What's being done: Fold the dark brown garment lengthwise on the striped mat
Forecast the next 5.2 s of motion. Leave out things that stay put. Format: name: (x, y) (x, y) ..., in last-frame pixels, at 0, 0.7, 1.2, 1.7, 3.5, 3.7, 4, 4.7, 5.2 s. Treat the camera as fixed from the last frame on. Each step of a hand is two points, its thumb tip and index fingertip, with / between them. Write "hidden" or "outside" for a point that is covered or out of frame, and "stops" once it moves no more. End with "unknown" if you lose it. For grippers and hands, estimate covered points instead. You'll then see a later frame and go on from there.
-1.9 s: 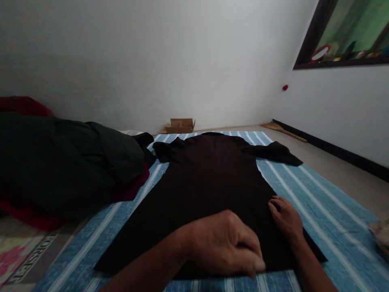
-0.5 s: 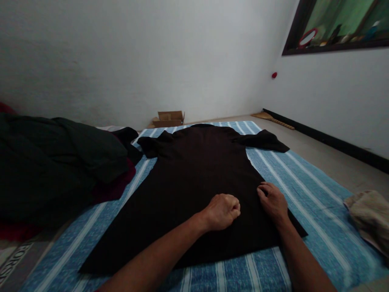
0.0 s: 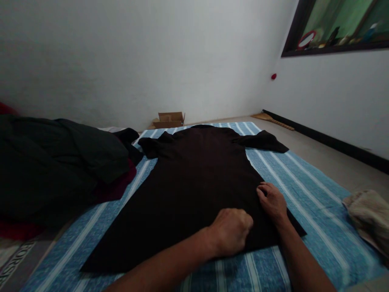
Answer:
left hand: (244, 234)/(245, 238) (229, 201)/(229, 205) (267, 270)/(264, 270) outside outside unknown

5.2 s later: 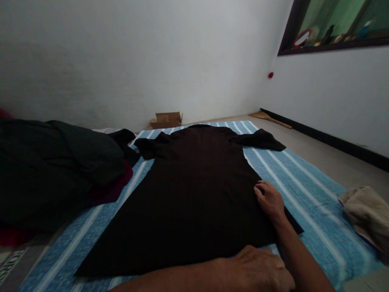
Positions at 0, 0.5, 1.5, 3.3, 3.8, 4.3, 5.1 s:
dark brown garment: (198, 179) (198, 179) (198, 179) (203, 163) (196, 166) (187, 170) (193, 186)
left hand: outside (241, 211)/(233, 189) (229, 173)/(220, 163) (256, 132)/(257, 133) unknown

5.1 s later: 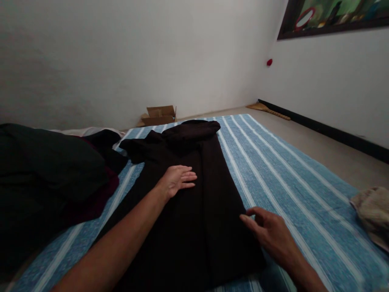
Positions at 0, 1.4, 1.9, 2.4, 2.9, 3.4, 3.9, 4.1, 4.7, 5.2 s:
dark brown garment: (190, 195) (178, 194) (183, 194) (183, 187) (182, 188) (184, 192) (179, 195) stops
left hand: (192, 169)/(190, 169) (234, 231)/(228, 220) (247, 228)/(231, 207) (239, 239)/(230, 224) (232, 241)/(230, 231) (222, 249)/(220, 244) (196, 256)/(181, 229) stops
right hand: (242, 216)/(244, 220) (269, 266)/(265, 268) unknown

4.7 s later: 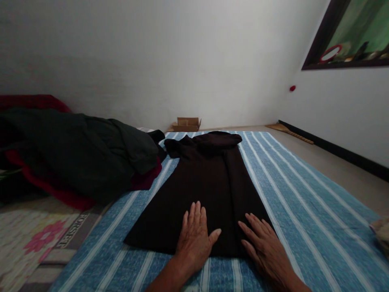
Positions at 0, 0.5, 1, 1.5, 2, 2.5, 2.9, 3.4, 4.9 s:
dark brown garment: (205, 184) (205, 184) (205, 184) (206, 183) (207, 180) (208, 178) (208, 179) (206, 182) (205, 171)
right hand: (243, 241)/(239, 223) (244, 242)/(240, 225) (245, 242)/(242, 224) (250, 241)/(245, 233) (293, 210)/(288, 207) (296, 210)/(290, 206) (263, 229)/(258, 222) (239, 246)/(239, 227) (241, 188)/(238, 180)

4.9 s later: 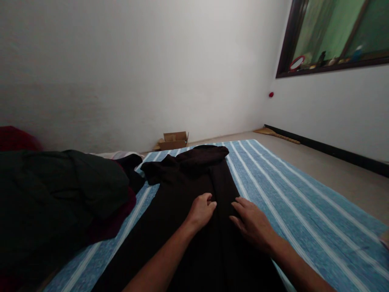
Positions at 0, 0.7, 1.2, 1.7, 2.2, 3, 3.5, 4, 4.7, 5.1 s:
dark brown garment: (190, 200) (189, 188) (192, 188) (191, 189) (191, 189) (192, 187) (193, 186) (193, 185) (194, 190) (192, 189)
left hand: (214, 203)/(215, 196) (222, 176)/(220, 175) (222, 175)/(224, 174) (217, 166)/(218, 164) (217, 166)/(217, 165) unknown
right hand: (233, 217)/(230, 206) (222, 187)/(223, 178) (215, 193)/(221, 182) (214, 195)/(220, 184) stops

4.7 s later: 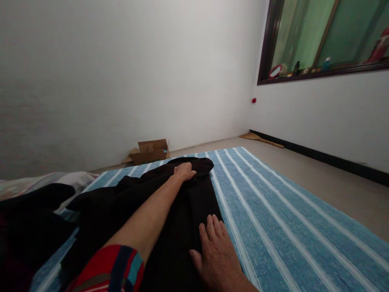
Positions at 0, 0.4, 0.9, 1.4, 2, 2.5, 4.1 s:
dark brown garment: (167, 231) (164, 230) (170, 231) (172, 231) (173, 230) (176, 224) (183, 212)
left hand: (194, 173)/(192, 171) (186, 173)/(187, 169) (211, 170)/(204, 161) unknown

